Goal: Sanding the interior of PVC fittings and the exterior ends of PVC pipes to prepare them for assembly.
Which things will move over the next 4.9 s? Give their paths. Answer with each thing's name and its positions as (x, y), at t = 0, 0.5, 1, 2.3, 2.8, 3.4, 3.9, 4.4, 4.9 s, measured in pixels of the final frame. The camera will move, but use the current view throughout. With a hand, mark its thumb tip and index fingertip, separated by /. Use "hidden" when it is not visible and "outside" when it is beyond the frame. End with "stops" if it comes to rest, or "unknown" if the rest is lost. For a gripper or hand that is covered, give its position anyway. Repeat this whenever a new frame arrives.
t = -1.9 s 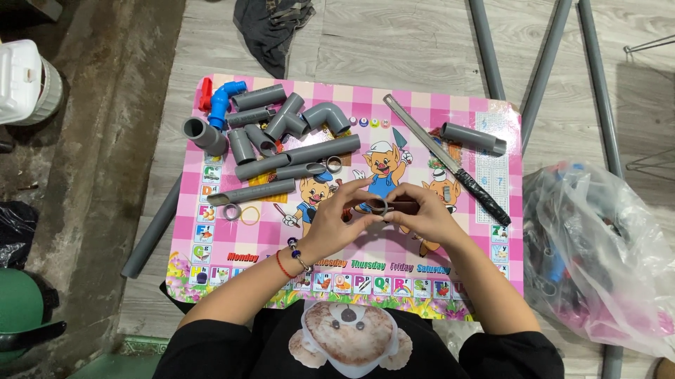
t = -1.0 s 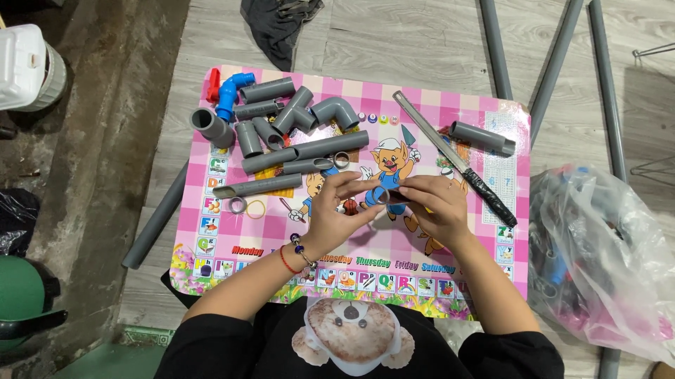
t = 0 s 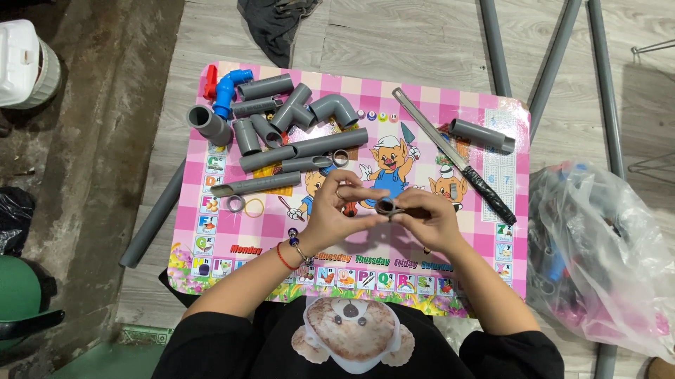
thin gray PVC ring: (386, 207) (388, 205) (387, 200) (400, 209) (393, 212) (377, 197) (375, 197) (381, 201) (383, 202)
brown sandpaper piece: (406, 210) (404, 212) (399, 206) (416, 208) (406, 212) (404, 193) (412, 184) (428, 187) (401, 200)
left hand: (382, 222)/(359, 186) (387, 223)/(360, 191) (389, 217)/(356, 189) (392, 232)/(367, 188) (391, 224)/(394, 202) (382, 208)/(381, 180) (384, 208)/(377, 181) (384, 213)/(385, 188) (382, 216)/(386, 193)
right hand: (390, 213)/(393, 208) (386, 210)/(392, 209) (392, 202)/(392, 207) (404, 217)/(410, 202) (397, 220)/(398, 207) (394, 200)/(395, 180) (407, 185)/(407, 176) (412, 191)/(424, 175) (403, 203)/(399, 196)

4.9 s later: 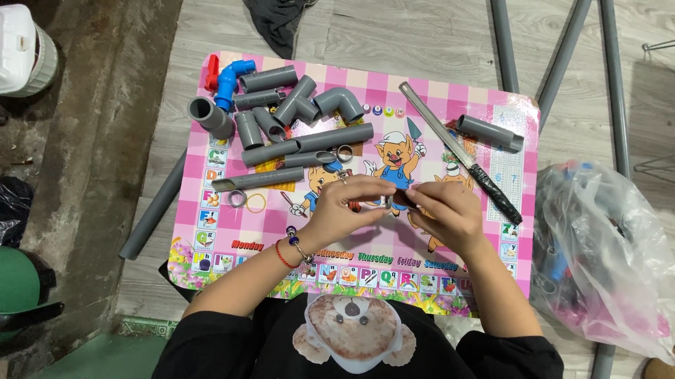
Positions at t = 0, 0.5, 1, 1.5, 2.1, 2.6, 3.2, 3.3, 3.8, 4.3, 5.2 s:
thin gray PVC ring: (388, 201) (393, 204) (398, 219) (392, 199) (387, 192) (389, 202) (386, 202) (386, 202) (398, 213) (393, 210) (392, 208)
brown sandpaper piece: (407, 199) (407, 204) (424, 217) (406, 202) (398, 197) (400, 202) (398, 197) (397, 199) (406, 214) (387, 210) (405, 201)
left hand: (387, 214)/(392, 191) (390, 215)/(394, 190) (395, 225)/(409, 214) (392, 213)/(382, 182) (391, 202)/(388, 181) (389, 212)/(393, 189) (387, 208)/(386, 190) (388, 208)/(386, 190) (390, 215)/(392, 206) (396, 219)/(393, 200) (392, 216)/(391, 199)
right hand: (408, 202)/(405, 195) (410, 208)/(406, 200) (416, 226)/(405, 215) (407, 204)/(402, 198) (397, 199)/(393, 195) (396, 203)/(397, 196) (407, 193)/(397, 194) (406, 195)/(392, 195) (406, 209)/(397, 207) (401, 207)/(396, 210) (410, 199)/(406, 203)

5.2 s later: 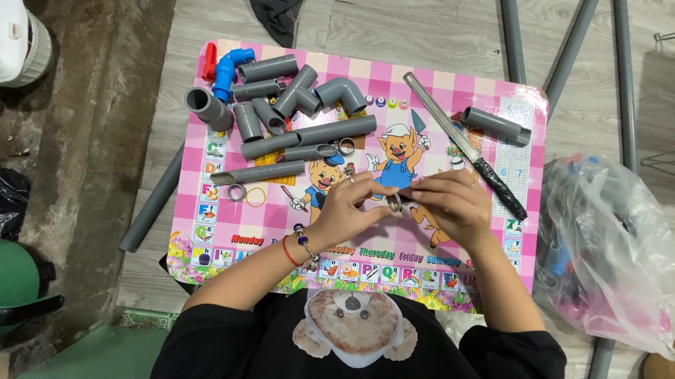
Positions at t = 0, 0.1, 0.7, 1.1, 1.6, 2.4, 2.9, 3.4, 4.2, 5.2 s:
thin gray PVC ring: (395, 202) (398, 207) (396, 200) (396, 200) (396, 202) (398, 207) (399, 205) (406, 218) (399, 204) (383, 196)
brown sandpaper piece: (409, 195) (392, 209) (404, 198) (403, 200) (415, 204) (414, 196) (410, 200) (421, 216) (409, 205) (396, 198)
left hand: (395, 210)/(394, 193) (399, 211)/(397, 195) (397, 209)/(396, 192) (394, 206)/(395, 190) (395, 210)/(395, 191) (398, 215)/(396, 198) (402, 216)/(400, 197) (404, 227)/(406, 213) (398, 212)/(400, 195) (379, 203)/(381, 192)
right hand: (414, 193)/(410, 197) (406, 202)/(401, 208) (411, 196)/(409, 199) (407, 197)/(404, 199) (408, 199)/(407, 200) (415, 199)/(414, 197) (410, 198)/(411, 200) (415, 218)/(412, 217) (404, 206)/(404, 198) (390, 201)/(389, 190)

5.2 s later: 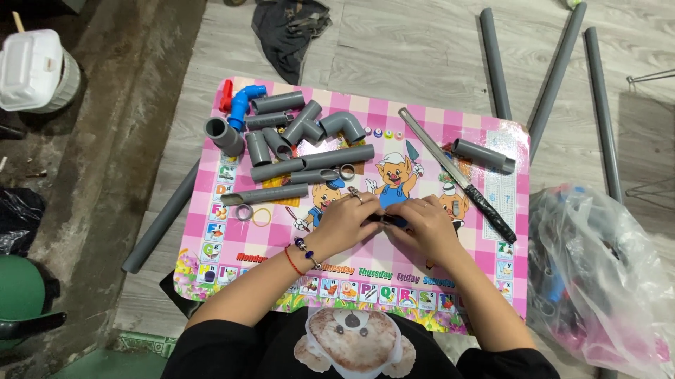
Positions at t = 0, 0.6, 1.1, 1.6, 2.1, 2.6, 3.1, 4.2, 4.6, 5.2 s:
left hand: (378, 225)/(379, 214) (381, 221)/(379, 211) (370, 199)/(377, 198) (382, 210)/(372, 207) (373, 201)/(365, 178) (366, 201)/(362, 206) (380, 219)/(375, 216) (382, 222)/(378, 220) (387, 226)/(379, 218) (384, 223)/(385, 203)

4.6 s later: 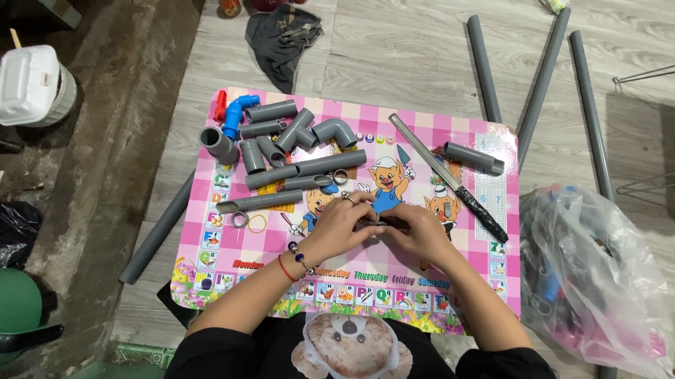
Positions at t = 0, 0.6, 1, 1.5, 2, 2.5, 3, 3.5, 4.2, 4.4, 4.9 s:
left hand: (381, 229)/(372, 221) (377, 226)/(378, 206) (374, 220)/(377, 205) (371, 214)/(380, 207) (371, 215)/(377, 205) (372, 217)/(378, 205) stops
right hand: (383, 227)/(381, 216) (385, 222)/(384, 216) (392, 216)/(390, 209) (392, 217)/(392, 201) stops

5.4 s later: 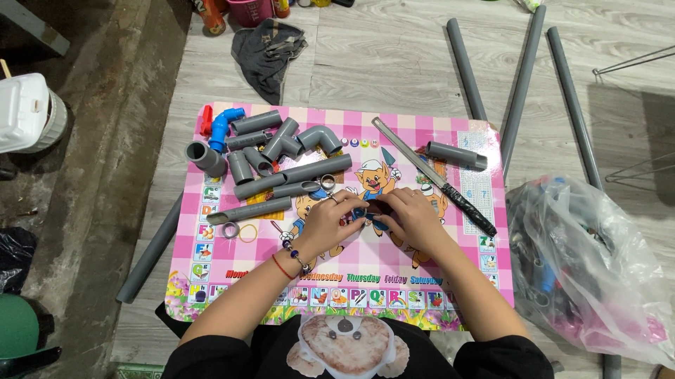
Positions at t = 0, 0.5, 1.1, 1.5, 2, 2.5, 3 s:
thin gray PVC ring: (360, 213) (360, 213) (358, 214) (354, 211) (350, 203) (347, 194) (348, 196)
brown sandpaper piece: (379, 207) (380, 208) (378, 208) (377, 206) (392, 179) (371, 194) (372, 193)
left hand: (363, 220)/(366, 207) (363, 221)/(367, 207) (364, 221)/(368, 207) (365, 222)/(369, 201) (362, 211)/(360, 199) (351, 203)/(329, 214) (330, 151)/(348, 150)
right hand: (379, 215)/(378, 199) (378, 216)/(377, 198) (377, 216)/(377, 198) (377, 214)/(378, 196) (385, 187)/(400, 172) (381, 191)/(384, 181) (366, 181)/(377, 178)

